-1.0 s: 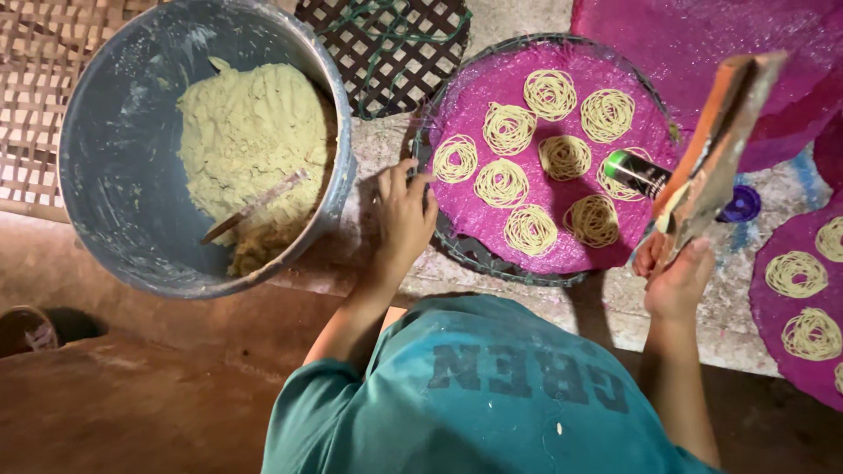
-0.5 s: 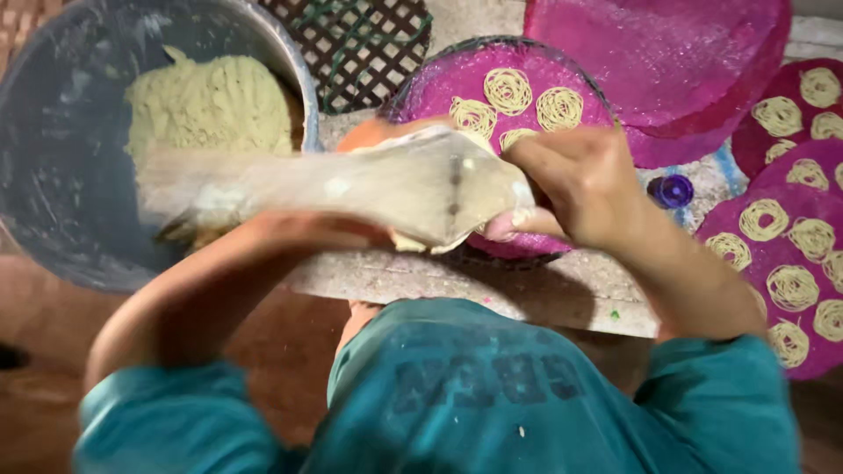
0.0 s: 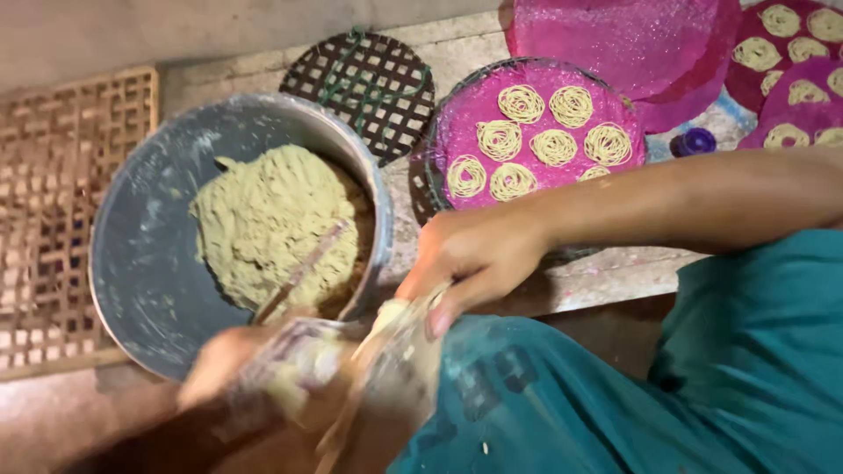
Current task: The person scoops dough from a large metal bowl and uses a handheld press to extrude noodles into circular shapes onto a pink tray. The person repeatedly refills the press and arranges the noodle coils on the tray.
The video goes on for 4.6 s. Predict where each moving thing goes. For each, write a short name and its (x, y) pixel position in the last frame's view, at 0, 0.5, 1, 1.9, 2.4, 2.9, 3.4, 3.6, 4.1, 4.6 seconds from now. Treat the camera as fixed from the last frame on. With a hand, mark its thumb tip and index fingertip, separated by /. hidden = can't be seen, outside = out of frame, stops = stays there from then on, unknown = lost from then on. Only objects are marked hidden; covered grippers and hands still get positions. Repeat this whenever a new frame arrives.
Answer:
wooden press half with green-tipped black barrel: (290, 369) (242, 330) (127, 393) (192, 346) (288, 151) (348, 88) (325, 91) stops
wooden press half with white plunger: (395, 369) (252, 260) (87, 306) (159, 279) (265, 61) (360, 47) (334, 57) stops
round pink sheet with nine noodle coils: (537, 142) (537, 142) (537, 142) (537, 142) (537, 142) (537, 142) (537, 142) (537, 142) (465, 116) (468, 126)
left hand: (415, 260)/(425, 243) (240, 338)/(261, 332) (166, 370)/(157, 353) (206, 350)/(219, 332) (320, 150)/(326, 143) (375, 76)/(351, 97) (330, 119)/(302, 110) (350, 130)/(348, 114) (380, 116)/(372, 110) (380, 114)/(373, 112)
right hand: (439, 344)/(435, 312) (305, 171)/(262, 168) (422, 198)/(429, 157) (427, 237)/(423, 224) (635, 199)/(639, 190) (715, 229)/(714, 221) (598, 140)/(594, 127) (574, 92)/(572, 79) (550, 79)/(553, 73) (554, 80)/(558, 69)

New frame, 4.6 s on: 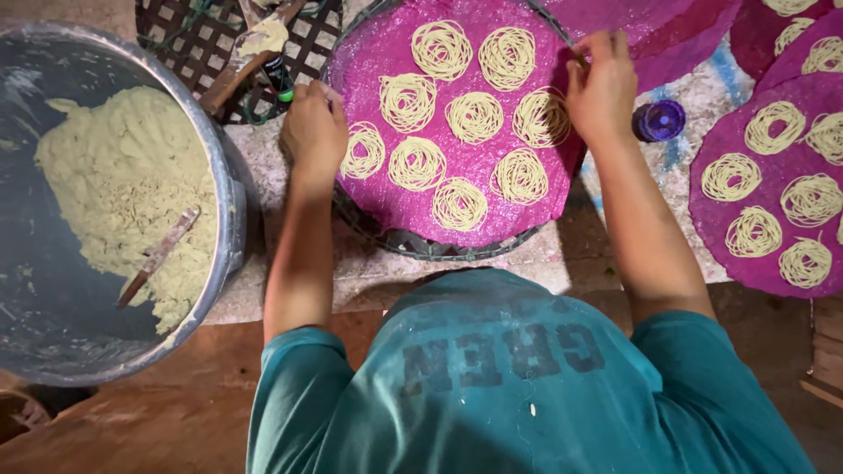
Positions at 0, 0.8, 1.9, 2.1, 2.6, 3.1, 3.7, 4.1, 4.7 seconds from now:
wooden press half with green-tipped black barrel: (259, 50) (259, 50) (259, 50) (259, 50) (259, 50) (259, 50) (270, 77) (262, 80) (105, 316)
round pink sheet with nine noodle coils: (457, 121) (461, 124) (569, 159) (710, 158) (737, 178) (737, 178) (737, 178) (737, 178) hidden
left hand: (339, 99)/(329, 96) (353, 100)/(345, 98) (547, 64)/(543, 56) (724, 63)/(723, 55) (696, 46)/(707, 18) (322, 200)/(316, 180) (285, 383)/(274, 354) (193, 438)/(180, 404) (69, 392)/(17, 386)
right hand: (574, 61)/(582, 49) (561, 189)/(576, 192) (802, 204)/(806, 198) outside (822, 294)/(838, 290) (557, 109)/(559, 77) (264, 124)/(229, 93) (183, 156)/(153, 159) (210, 288)/(168, 270)

